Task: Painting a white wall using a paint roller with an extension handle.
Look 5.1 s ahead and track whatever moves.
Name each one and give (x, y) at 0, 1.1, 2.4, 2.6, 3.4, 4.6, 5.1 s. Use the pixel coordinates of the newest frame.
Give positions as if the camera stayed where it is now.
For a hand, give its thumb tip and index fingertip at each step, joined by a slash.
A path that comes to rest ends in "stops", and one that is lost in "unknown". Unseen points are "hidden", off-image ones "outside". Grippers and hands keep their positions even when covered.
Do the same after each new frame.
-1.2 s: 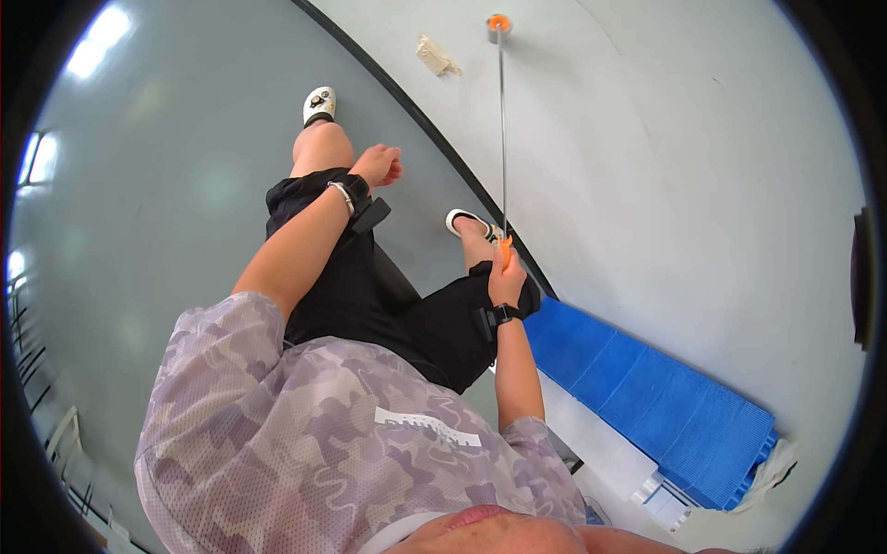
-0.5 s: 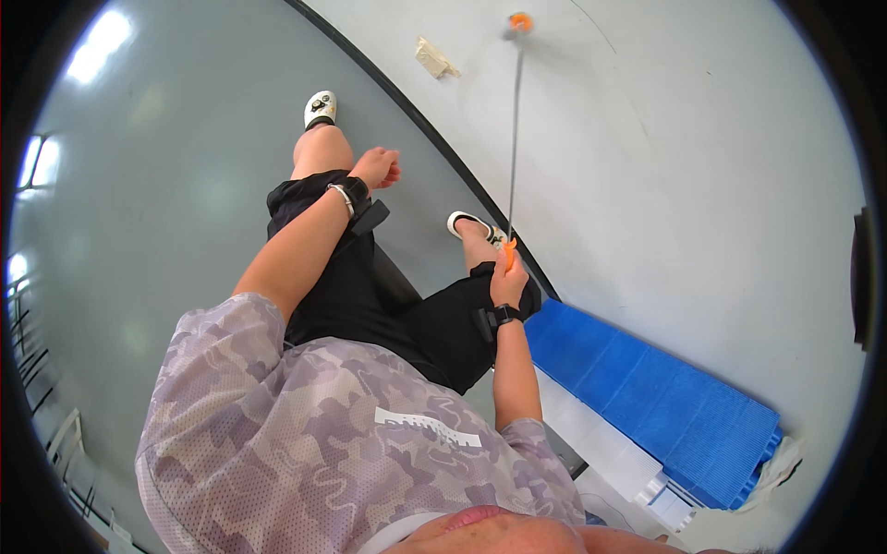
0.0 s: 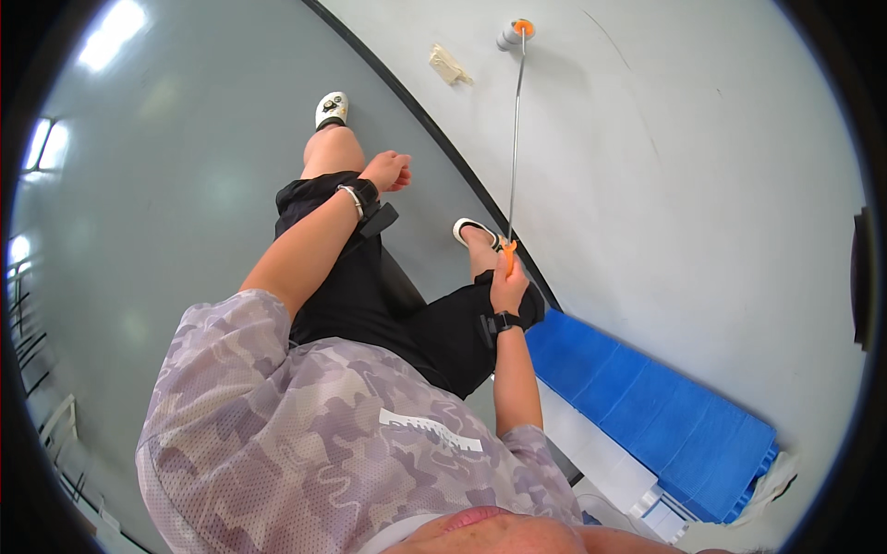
long paint roller with orange handle: (516, 150) (505, 160) (506, 163) (484, 186) (490, 184) (482, 186) (479, 151)
right hand: (502, 255)/(504, 254) (495, 258)/(491, 266) (500, 258)/(498, 262) (492, 259)/(493, 267) (499, 262)/(501, 273) (493, 256)/(495, 263) (505, 236)/(513, 245)

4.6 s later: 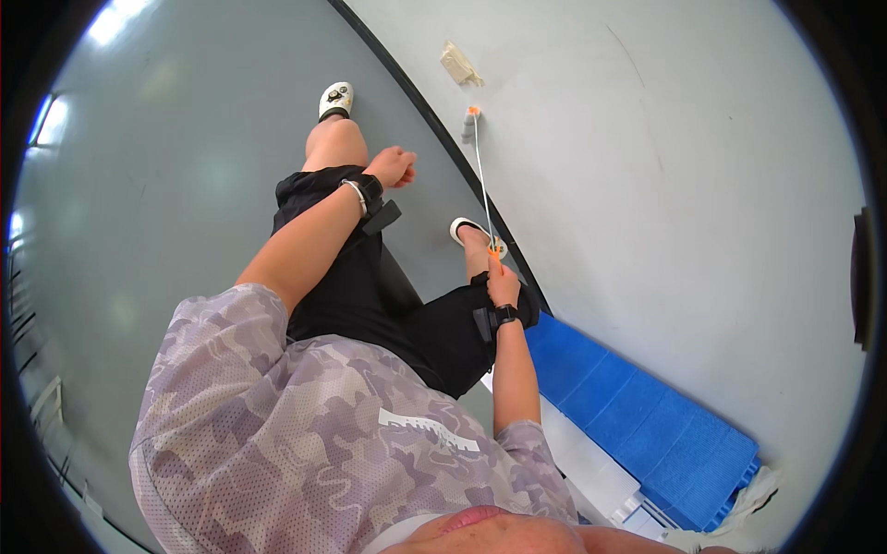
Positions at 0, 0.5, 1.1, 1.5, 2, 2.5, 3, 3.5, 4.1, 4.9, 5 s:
long paint roller with orange handle: (484, 187) (484, 152) (474, 154) (500, 210) (468, 123) (477, 177) (484, 182) (477, 155) (462, 151) (471, 172) (466, 166)
right hand: (491, 257)/(492, 265) (504, 239)/(511, 248) (502, 223)/(510, 233) (524, 262)/(531, 277) (504, 198)/(516, 209) (515, 244)/(527, 251) (519, 249)/(530, 254) (516, 228)/(527, 233) (497, 221)/(509, 227) (503, 237)/(515, 244) (499, 226)/(510, 233)

